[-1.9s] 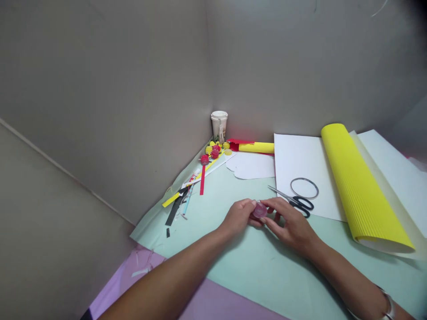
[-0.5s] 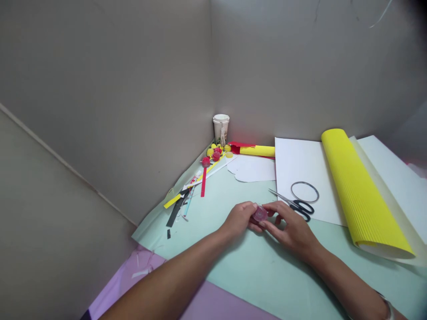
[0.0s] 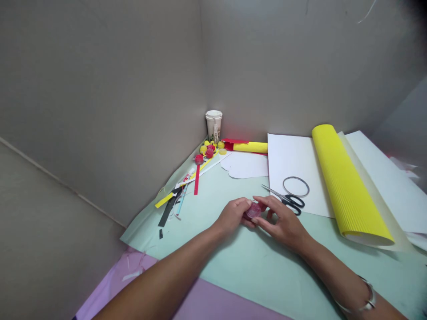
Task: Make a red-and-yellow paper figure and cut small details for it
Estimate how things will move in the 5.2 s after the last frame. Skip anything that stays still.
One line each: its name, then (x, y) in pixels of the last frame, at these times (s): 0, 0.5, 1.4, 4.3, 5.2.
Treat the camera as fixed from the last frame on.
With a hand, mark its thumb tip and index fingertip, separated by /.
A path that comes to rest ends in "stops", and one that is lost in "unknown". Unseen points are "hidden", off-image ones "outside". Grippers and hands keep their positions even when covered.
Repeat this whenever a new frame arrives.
red coiled paper disc: (254, 210) (254, 209) (258, 204) (261, 207) outside
white tissue: (418, 241) (418, 241) (418, 241) hidden (361, 270)
left hand: (254, 202)/(258, 211) (252, 201)/(258, 209) (257, 205)/(258, 197) (263, 207)/(261, 197) outside

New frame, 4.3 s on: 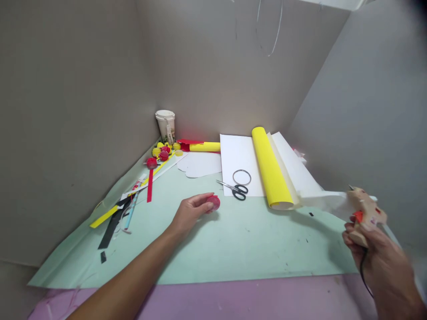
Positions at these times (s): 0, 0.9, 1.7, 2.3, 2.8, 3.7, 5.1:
red coiled paper disc: (213, 203) (292, 277) (288, 258) (245, 236) (246, 239) stops
beige hot glue gun: hidden (303, 219) (340, 211) (284, 240) stops
left hand: (214, 202)/(214, 194) (291, 282)/(301, 283) (289, 266)/(292, 251) (244, 234)/(245, 224) (245, 237)/(247, 227) (246, 238)/(248, 230) (245, 236)/(249, 232)

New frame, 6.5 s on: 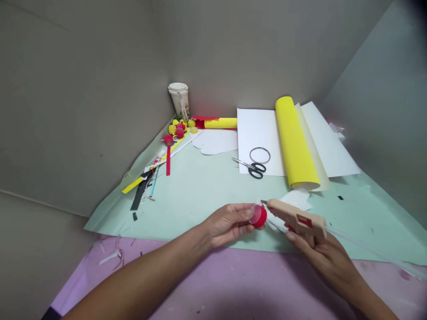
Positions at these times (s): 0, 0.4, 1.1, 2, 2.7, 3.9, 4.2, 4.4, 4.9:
beige hot glue gun: (300, 221) (307, 220) (308, 219) (304, 221) (304, 221) (305, 222) (305, 222) (308, 221) (336, 211)
left hand: (256, 212)/(262, 210) (252, 208)/(258, 205) (256, 219)/(260, 210) (257, 222)/(263, 211) (257, 220)/(262, 211) (256, 218)/(261, 210) (256, 218)/(261, 210) (255, 217)/(261, 208) (255, 215)/(257, 203)
right hand: (288, 232)/(278, 217) (296, 232)/(289, 221) (300, 229)/(305, 251) (297, 234)/(306, 257) (296, 236)/(306, 258) (295, 236)/(304, 258) (296, 235)/(303, 258) (301, 235)/(302, 253) (326, 219)/(314, 222)

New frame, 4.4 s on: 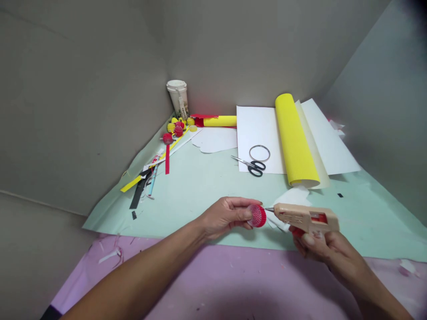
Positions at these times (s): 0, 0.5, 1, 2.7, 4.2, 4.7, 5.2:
red coiled paper disc: (258, 216) (254, 212) (249, 202) (235, 193) (227, 188) (227, 188) (231, 192)
beige hot glue gun: (309, 219) (338, 209) (312, 208) (350, 207) stops
left hand: (255, 215)/(260, 206) (254, 213)/(256, 201) (249, 203)/(250, 191) (235, 196)/(238, 182) (229, 192)/(230, 181) (229, 192)/(230, 180) (228, 192)/(230, 187)
right hand: (300, 232)/(301, 251) (326, 216)/(314, 219) (308, 217)/(312, 229) unknown

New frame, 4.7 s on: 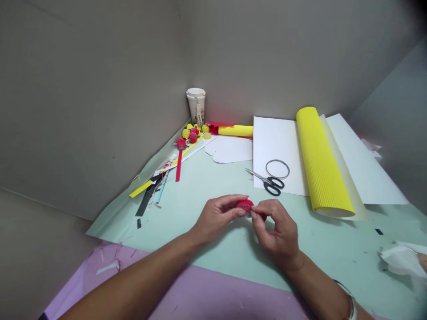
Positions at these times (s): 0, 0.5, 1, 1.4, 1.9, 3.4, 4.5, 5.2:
red coiled paper disc: (245, 207) (249, 214) (249, 214) (249, 214) (248, 212) (236, 202) (217, 184) (219, 186)
black-handled scissors: (267, 181) (267, 181) (267, 181) (267, 181) (267, 181) (267, 180) (248, 204) (249, 205)
left hand: (247, 212)/(248, 198) (247, 214)/(248, 207) (247, 214)/(248, 207) (247, 213)/(247, 207) (246, 212)/(246, 205) (239, 203)/(238, 196) (220, 186)/(219, 179) (221, 189)/(221, 181)
right hand: (257, 216)/(253, 214) (266, 209)/(260, 207) (263, 213)/(257, 211) (261, 213)/(256, 212) (269, 201)/(263, 199) (270, 192)/(269, 189) (254, 216)/(254, 209) (254, 216)/(255, 209)

